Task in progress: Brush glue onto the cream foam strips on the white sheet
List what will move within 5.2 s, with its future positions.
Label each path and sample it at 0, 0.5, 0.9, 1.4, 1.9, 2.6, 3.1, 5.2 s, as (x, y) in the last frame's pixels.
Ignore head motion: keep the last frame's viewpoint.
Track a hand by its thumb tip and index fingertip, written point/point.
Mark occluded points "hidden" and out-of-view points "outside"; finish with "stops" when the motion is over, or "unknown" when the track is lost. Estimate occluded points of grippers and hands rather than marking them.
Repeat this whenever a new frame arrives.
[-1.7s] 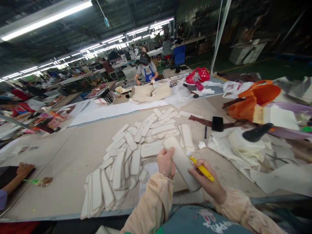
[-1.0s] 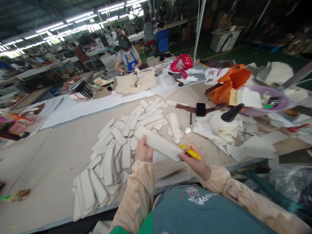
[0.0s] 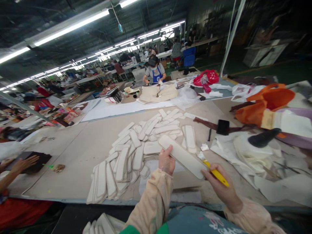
yellow-handled glue brush: (215, 173) (229, 176) (237, 182) (229, 173) (212, 163) (230, 174) (294, 175) (272, 182)
cream layered foam strip: (183, 157) (189, 160) (197, 166) (192, 162) (193, 150) (188, 140) stops
left hand: (172, 146)/(169, 144) (187, 155)/(183, 151) (176, 150)/(175, 149) (175, 146)/(173, 147) (183, 133)/(181, 135) (187, 135)/(188, 133) (168, 176)/(166, 171) (165, 194)/(160, 175)
right hand: (204, 172)/(211, 171) (216, 176)/(223, 174) (225, 182)/(232, 180) (218, 175)/(224, 173) (206, 162)/(209, 163) (223, 174)/(222, 171) (281, 168)/(277, 168) (270, 185)/(259, 174)

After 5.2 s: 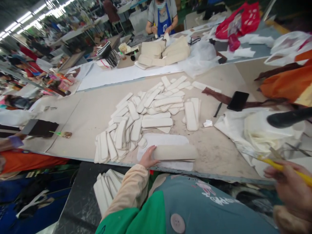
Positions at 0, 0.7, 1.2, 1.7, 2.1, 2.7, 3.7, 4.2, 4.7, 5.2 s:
yellow-handled glue brush: (280, 168) (167, 154) (175, 153) (205, 155) (169, 156) (195, 159) (205, 157) (164, 153) (198, 160) (215, 168)
left hand: (159, 163)/(157, 147) (158, 162)/(156, 148) (157, 160)/(155, 148) (157, 160)/(155, 147) (157, 160)/(155, 147) (157, 159)/(155, 147) (157, 159)/(155, 147) (157, 160)/(155, 147) (151, 154)/(151, 144) (156, 126)/(158, 122)
right hand: (275, 170)/(266, 157) (164, 153)/(163, 154) (172, 151)/(171, 152) (199, 152)/(200, 153) (166, 155)/(165, 155) (190, 156)/(189, 157) (199, 154)/(199, 154) (162, 153)/(161, 153) (192, 156)/(191, 154) (207, 165)/(207, 161)

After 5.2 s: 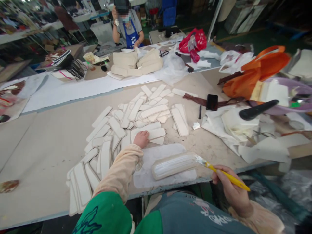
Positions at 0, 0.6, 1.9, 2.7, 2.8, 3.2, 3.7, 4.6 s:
yellow-handled glue brush: (225, 174) (225, 168) (201, 162) (201, 162) (201, 162) (200, 162) (183, 166) (199, 160)
cream foam strip: (151, 135) (150, 131) (174, 167) (174, 166) (174, 166) (174, 166) (171, 167) (175, 171)
left hand: (149, 141)/(150, 136) (143, 131)/(143, 131) (155, 169)/(153, 171) (156, 171)/(151, 168) (156, 172)/(151, 169) (157, 173)/(152, 171) (158, 172)/(152, 172) (163, 167)/(159, 166)
right hand: (217, 173)/(215, 168) (219, 167)/(215, 161) (195, 165)/(197, 164) (195, 163)/(198, 163) (195, 163)/(198, 163) (195, 164)/(197, 164) (182, 174)/(180, 171) (193, 168)/(196, 160)

